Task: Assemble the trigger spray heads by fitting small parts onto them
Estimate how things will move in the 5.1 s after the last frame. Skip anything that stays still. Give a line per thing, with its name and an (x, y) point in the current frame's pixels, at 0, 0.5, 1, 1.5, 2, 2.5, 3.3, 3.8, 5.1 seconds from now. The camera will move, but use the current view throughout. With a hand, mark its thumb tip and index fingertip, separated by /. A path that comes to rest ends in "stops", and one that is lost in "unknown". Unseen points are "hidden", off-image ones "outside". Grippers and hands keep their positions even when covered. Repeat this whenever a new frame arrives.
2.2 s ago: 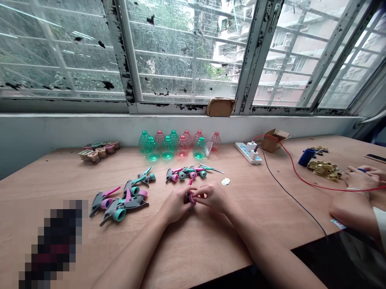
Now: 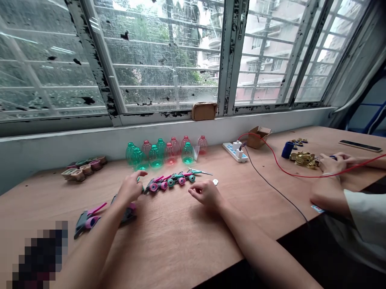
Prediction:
gray spray head with teal collar and trigger: (135, 189) (137, 187) (144, 189) (146, 188) (153, 182) (182, 207) (182, 208) (178, 203) (179, 204)
small white washer: hidden hidden hidden hidden hidden hidden (211, 186) (182, 202) hidden
right hand: (191, 190)/(191, 193) (205, 181)/(204, 181) (202, 182)/(202, 183) (201, 183)/(201, 184) (217, 179)/(215, 180) (216, 186)/(213, 183) (213, 185)/(213, 186) (184, 201)/(184, 200) (184, 203)/(183, 205)

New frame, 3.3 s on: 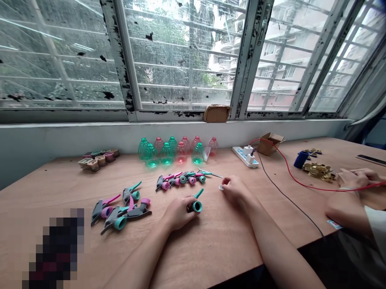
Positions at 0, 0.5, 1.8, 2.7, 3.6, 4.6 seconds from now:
gray spray head with teal collar and trigger: (195, 206) (191, 201) (191, 202) (191, 200) (192, 201) (156, 179)
small white washer: (221, 188) (195, 200) hidden (193, 200) (195, 202) hidden
left hand: (197, 212)/(198, 211) (194, 205)/(194, 203) (193, 206)/(194, 204) (194, 205)/(194, 204) (194, 207)/(196, 204) (155, 181)/(157, 177)
right hand: (223, 187)/(223, 188) (197, 199)/(196, 198) (196, 202)/(195, 204) (200, 204)/(194, 205) (203, 193)/(200, 194) (227, 184)/(223, 181)

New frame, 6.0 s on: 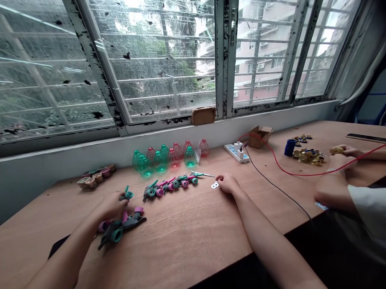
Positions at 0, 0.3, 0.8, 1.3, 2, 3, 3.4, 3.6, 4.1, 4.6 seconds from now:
gray spray head with teal collar and trigger: (126, 195) (139, 177) (181, 209) stops
small white washer: hidden hidden (213, 187) (214, 189) hidden (187, 206) hidden hidden hidden (188, 207)
left hand: (129, 199)/(128, 200) (147, 181)/(146, 178) (186, 217)/(189, 211) (187, 218)/(189, 210) (187, 213)/(188, 205) stops
right hand: (219, 182)/(216, 181) (220, 179)/(215, 179) (215, 187)/(213, 187) (213, 188)/(213, 188) (192, 197)/(193, 197) (187, 204)/(188, 204) stops

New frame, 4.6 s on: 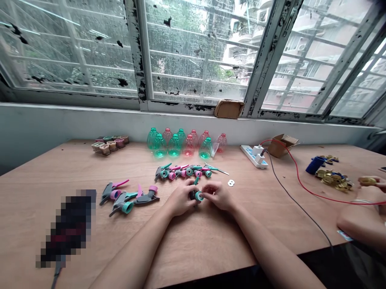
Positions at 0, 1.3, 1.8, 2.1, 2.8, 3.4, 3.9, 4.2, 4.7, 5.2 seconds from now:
gray spray head with teal collar and trigger: (197, 195) (195, 193) (197, 193) (194, 189) (191, 185) stops
gray spray head with pink collar and trigger: (148, 196) (148, 196) (148, 196) (148, 196) (148, 196) (141, 199) (159, 194) (156, 196) (165, 196) (173, 197)
left hand: (200, 200)/(201, 195) (198, 199)/(201, 193) (198, 199)/(201, 193) (191, 194)/(196, 188) (187, 186)/(190, 185) (167, 181)/(166, 179) (182, 186)/(186, 188) (183, 187)/(184, 188) (184, 187)/(187, 184) (173, 197)/(180, 189)
right hand: (200, 194)/(202, 195) (201, 194)/(197, 194) (202, 194)/(198, 194) (213, 180)/(211, 178) (230, 181)/(227, 180) (227, 182)/(224, 181) (219, 185)/(215, 183) (217, 185)/(214, 184) stops

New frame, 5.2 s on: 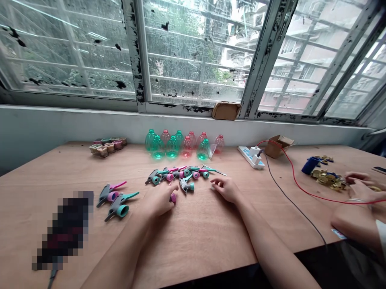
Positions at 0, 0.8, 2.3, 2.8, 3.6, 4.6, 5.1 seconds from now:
gray spray head with pink collar and trigger: (171, 198) (199, 201) (193, 197) (194, 198) (194, 198) (181, 180) (180, 188)
left hand: (171, 198)/(179, 190) (200, 206)/(205, 196) (195, 198)/(198, 194) (194, 200)/(195, 200) (194, 201)/(196, 200) (183, 184)/(186, 174) (180, 190)/(186, 180)
right hand: (214, 185)/(211, 183) (210, 182)/(211, 184) (196, 196)/(195, 195) (197, 198)/(195, 200) (198, 199)/(195, 202) (201, 190)/(197, 182) (230, 178)/(227, 177)

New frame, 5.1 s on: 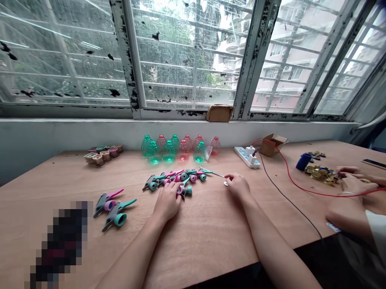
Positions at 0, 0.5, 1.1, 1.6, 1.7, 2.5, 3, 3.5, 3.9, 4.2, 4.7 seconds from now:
gray spray head with pink collar and trigger: (105, 203) (105, 203) (105, 203) (105, 203) (102, 207) (139, 197) (136, 190) (137, 182) (145, 190) (171, 189) (185, 191)
gray spray head with teal collar and trigger: (116, 216) (116, 216) (116, 216) (116, 216) (128, 207) (133, 212) stops
left hand: (178, 195)/(184, 185) (168, 186)/(168, 181) (147, 183)/(139, 186) (142, 182)/(133, 183) (138, 183)/(130, 186) (139, 188)/(137, 187) (138, 183)/(137, 185) (140, 172)/(141, 176) (149, 171)/(149, 182) (172, 178)/(173, 187) (189, 190)/(182, 178)
right hand: (227, 179)/(224, 179) (228, 185)/(224, 184) (227, 185)/(223, 184) (226, 185)/(223, 184) (226, 185)/(222, 184) (227, 185)/(224, 183) (227, 183)/(226, 184) (226, 184)/(225, 184) (220, 183)/(220, 182) (191, 207)/(190, 201) (193, 199)/(196, 196)

